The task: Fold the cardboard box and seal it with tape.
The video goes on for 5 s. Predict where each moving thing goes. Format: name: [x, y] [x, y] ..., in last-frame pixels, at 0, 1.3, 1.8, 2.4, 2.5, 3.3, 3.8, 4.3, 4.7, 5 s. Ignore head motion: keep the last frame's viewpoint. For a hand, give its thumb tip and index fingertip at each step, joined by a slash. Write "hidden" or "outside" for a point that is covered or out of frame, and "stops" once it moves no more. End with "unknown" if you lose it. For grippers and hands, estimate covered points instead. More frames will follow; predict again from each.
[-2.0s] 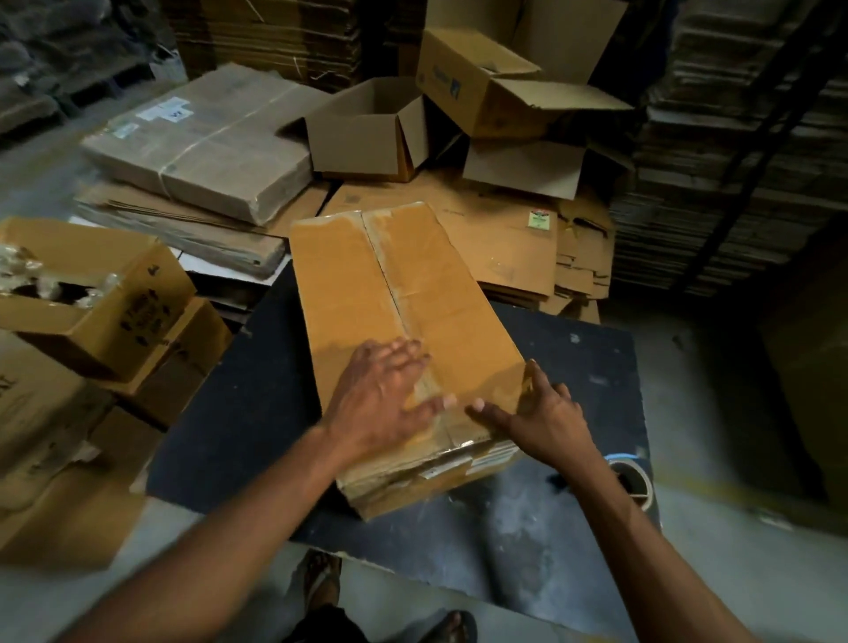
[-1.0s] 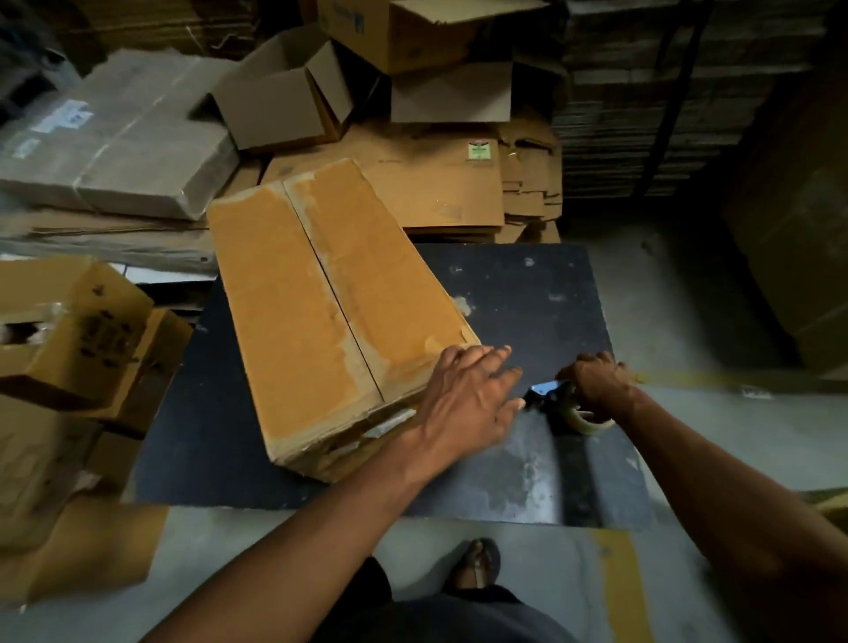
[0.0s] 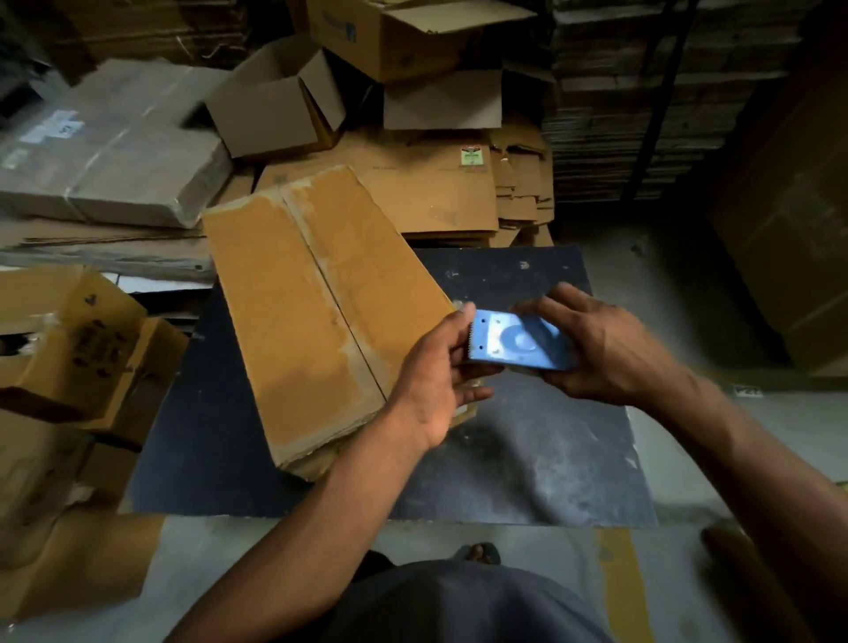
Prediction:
blue tape dispenser with tape roll: [523, 342] [289, 439] [294, 446] [292, 443] [289, 444] [276, 451] stops
left hand: [472, 309]/[495, 326] [234, 477]/[253, 489] [237, 492]/[260, 501] [258, 481]/[276, 491] [262, 478]/[282, 488] [301, 497]/[316, 510] [315, 500]/[260, 457] [316, 520]/[265, 471] [332, 491]/[268, 468] [293, 486]/[279, 474]
right hand: [537, 379]/[520, 308] [360, 429]/[302, 417] [370, 427]/[306, 427] [368, 420]/[303, 423] [363, 421]/[300, 423] [350, 424]/[289, 425] [349, 422]/[293, 426] [352, 423]/[287, 427] [355, 425]/[292, 427] [359, 424]/[293, 430]

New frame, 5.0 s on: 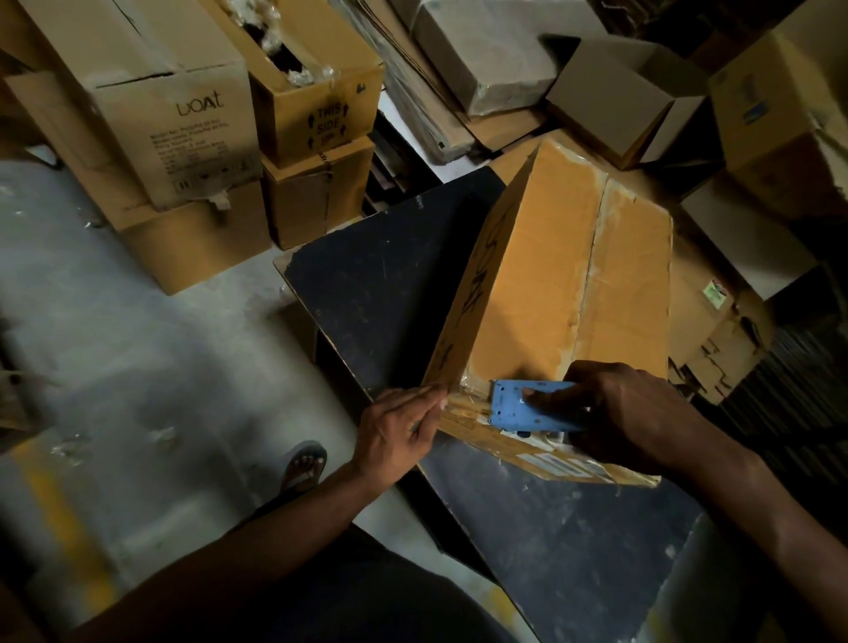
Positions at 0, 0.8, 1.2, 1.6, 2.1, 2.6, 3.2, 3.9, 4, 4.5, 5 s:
orange-brown cardboard box: [564, 312] [583, 319] [578, 329] [586, 334] [588, 334] [578, 338] [577, 339] [579, 346] [584, 346] [602, 359] [613, 357]
blue tape dispenser with tape roll: [541, 407] [556, 426] [623, 461] [680, 485] [676, 485] [651, 492] [692, 514] [739, 546] [741, 548] [668, 531] [685, 549]
left hand: [437, 400]/[441, 382] [462, 397]/[497, 384] [468, 396]/[496, 383] [502, 441]/[499, 388] [612, 506]/[582, 439] [601, 516]/[594, 442] [597, 513]/[583, 443] [622, 538]/[619, 474] [622, 539]/[620, 476] [639, 540]/[635, 480] [637, 538]/[632, 483]
right hand: [560, 433]/[516, 382] [595, 456]/[544, 401] [669, 498]/[612, 436] [714, 500]/[658, 459] [704, 500]/[660, 456] [694, 519]/[644, 469] [726, 531]/[675, 483] [792, 582]/[728, 517] [802, 592]/[735, 525] [701, 543]/[664, 505] [674, 548]/[663, 524]

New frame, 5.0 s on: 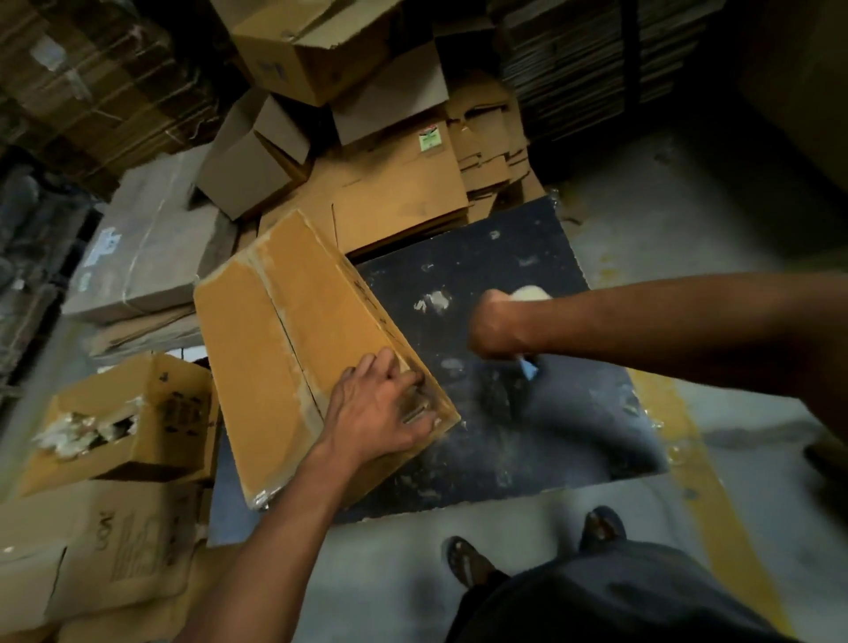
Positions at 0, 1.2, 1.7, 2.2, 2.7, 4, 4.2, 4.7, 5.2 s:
orange-brown cardboard box: [305, 358] [325, 348] [323, 351] [307, 349] [314, 332] [312, 334] [316, 334] stops
blue tape dispenser with tape roll: [529, 331] [548, 374] [556, 362] stops
left hand: [435, 413]/[417, 380] [448, 369]/[443, 360] [405, 338]/[413, 336] [411, 287]/[409, 299] [418, 255]/[417, 278] [420, 256]/[418, 278] [422, 256]/[417, 281] [423, 255]/[419, 281] [424, 257]/[424, 272]
right hand: [507, 353]/[493, 346] [532, 370]/[520, 361] [414, 373]/[408, 357] [469, 371]/[457, 325] [419, 341]/[449, 291] [420, 267]/[425, 288] [430, 294]/[436, 289] [451, 314]/[447, 299] [435, 320]/[443, 302]

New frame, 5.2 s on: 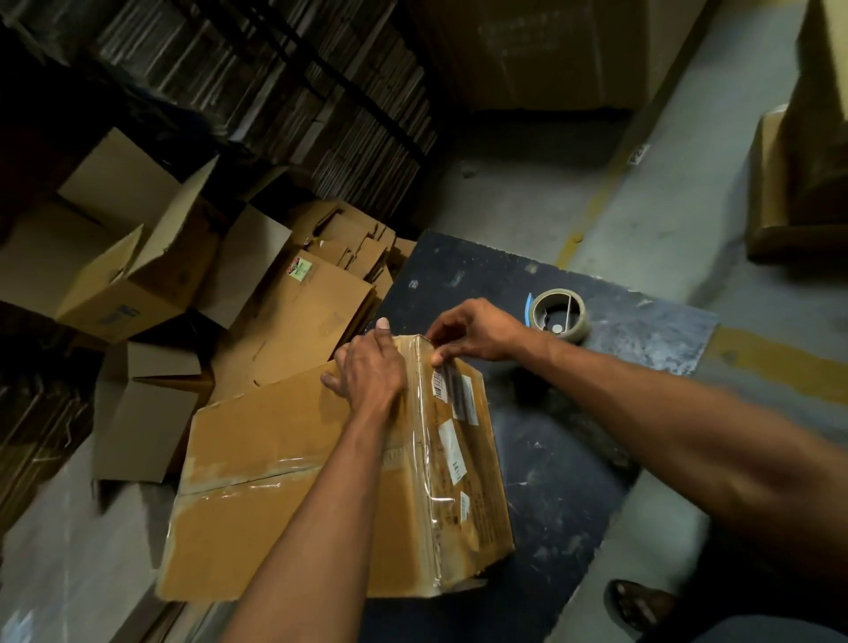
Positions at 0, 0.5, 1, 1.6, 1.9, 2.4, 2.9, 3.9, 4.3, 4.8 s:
orange-brown cardboard box: [338, 475] [340, 474] [340, 474] [332, 483] [329, 488] [327, 490] [322, 489] [321, 502] [324, 500] [328, 499]
left hand: [379, 321]/[387, 339] [381, 340]/[375, 330] [416, 438]/[401, 398] [476, 512]/[414, 425] [459, 537]/[401, 435] [466, 613]/[405, 490] [451, 584]/[399, 505] [471, 593]/[408, 498] [464, 576]/[401, 496] [468, 584]/[403, 495]
right hand: [434, 364]/[427, 345] [447, 406]/[430, 338] [448, 422]/[436, 323] [415, 428]/[417, 319] [422, 446]/[420, 324] [420, 473]/[410, 342] [422, 485]/[415, 357] [445, 504]/[411, 376] [445, 523]/[391, 434] [454, 549]/[393, 445]

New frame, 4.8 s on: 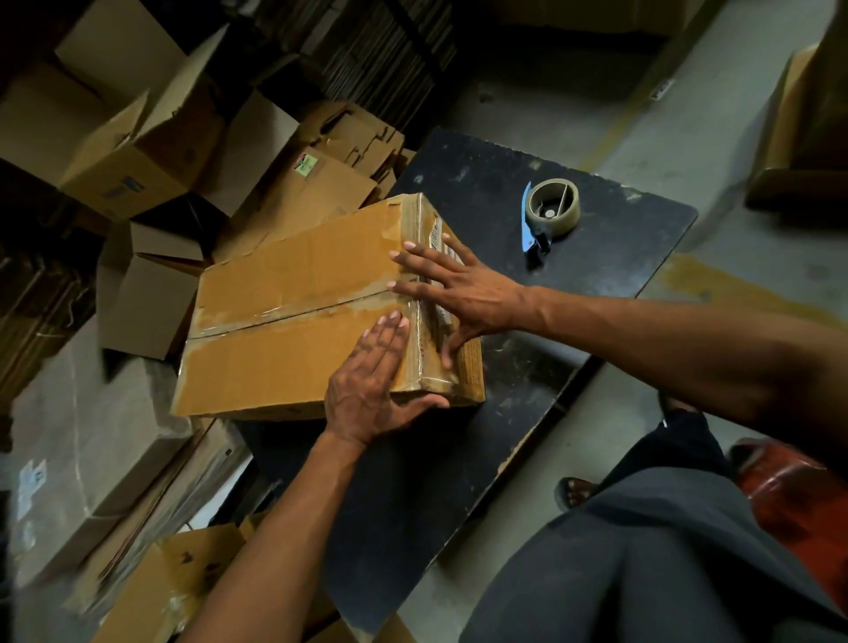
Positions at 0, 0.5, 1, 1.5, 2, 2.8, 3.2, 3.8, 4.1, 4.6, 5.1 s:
orange-brown cardboard box: [331, 312] [334, 312] [334, 311] [337, 309] [341, 307] [337, 309] [335, 310] [332, 307] [320, 309] [313, 317] [319, 309]
left hand: [443, 392]/[395, 319] [447, 397]/[396, 320] [447, 391]/[398, 319] [435, 364]/[399, 309] [430, 338]/[392, 312] [406, 335]/[392, 315] [407, 333]/[391, 313] [424, 357]/[395, 316] [425, 355]/[405, 315] [421, 318]/[407, 294] [418, 305]/[408, 295]
right hand: [435, 364]/[391, 277] [427, 376]/[388, 284] [416, 367]/[389, 291] [435, 339]/[405, 266] [434, 370]/[405, 274] [442, 385]/[443, 357] [448, 335]/[456, 345] [427, 288]/[434, 255] [417, 288]/[416, 244] [419, 273]/[404, 277] [420, 246]/[394, 243]

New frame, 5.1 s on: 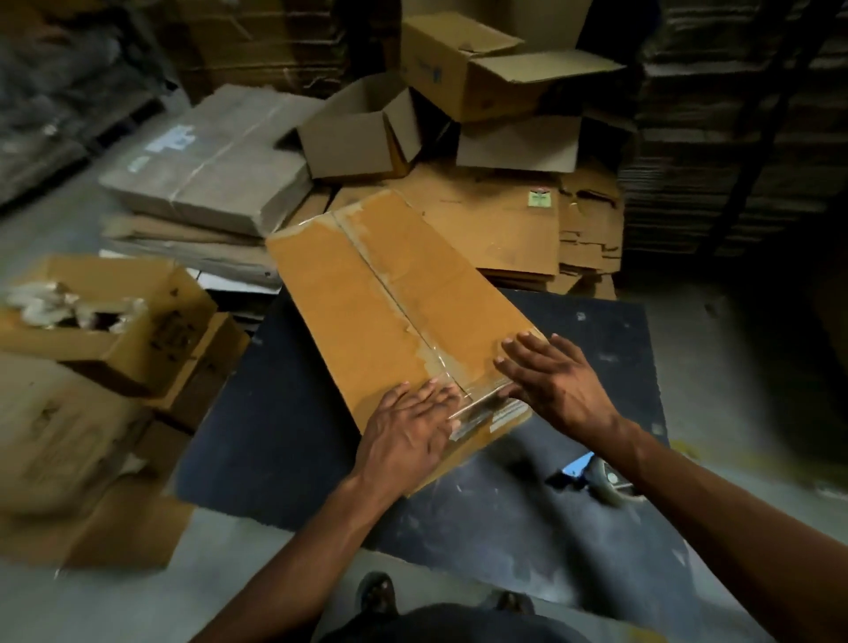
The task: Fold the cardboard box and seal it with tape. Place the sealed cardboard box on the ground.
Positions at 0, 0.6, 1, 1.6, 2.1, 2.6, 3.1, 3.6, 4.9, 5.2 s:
orange-brown cardboard box: [404, 329] [392, 309] [358, 282] [585, 254] outside hidden outside outside hidden hidden
left hand: [452, 418]/[457, 399] [310, 297]/[278, 305] [328, 288]/[310, 290] [505, 190]/[477, 175] outside outside outside outside outside [790, 488]/[795, 482]
right hand: [506, 388]/[498, 357] [426, 259]/[448, 246] [413, 249]/[433, 247] [687, 175]/[726, 164] outside unknown

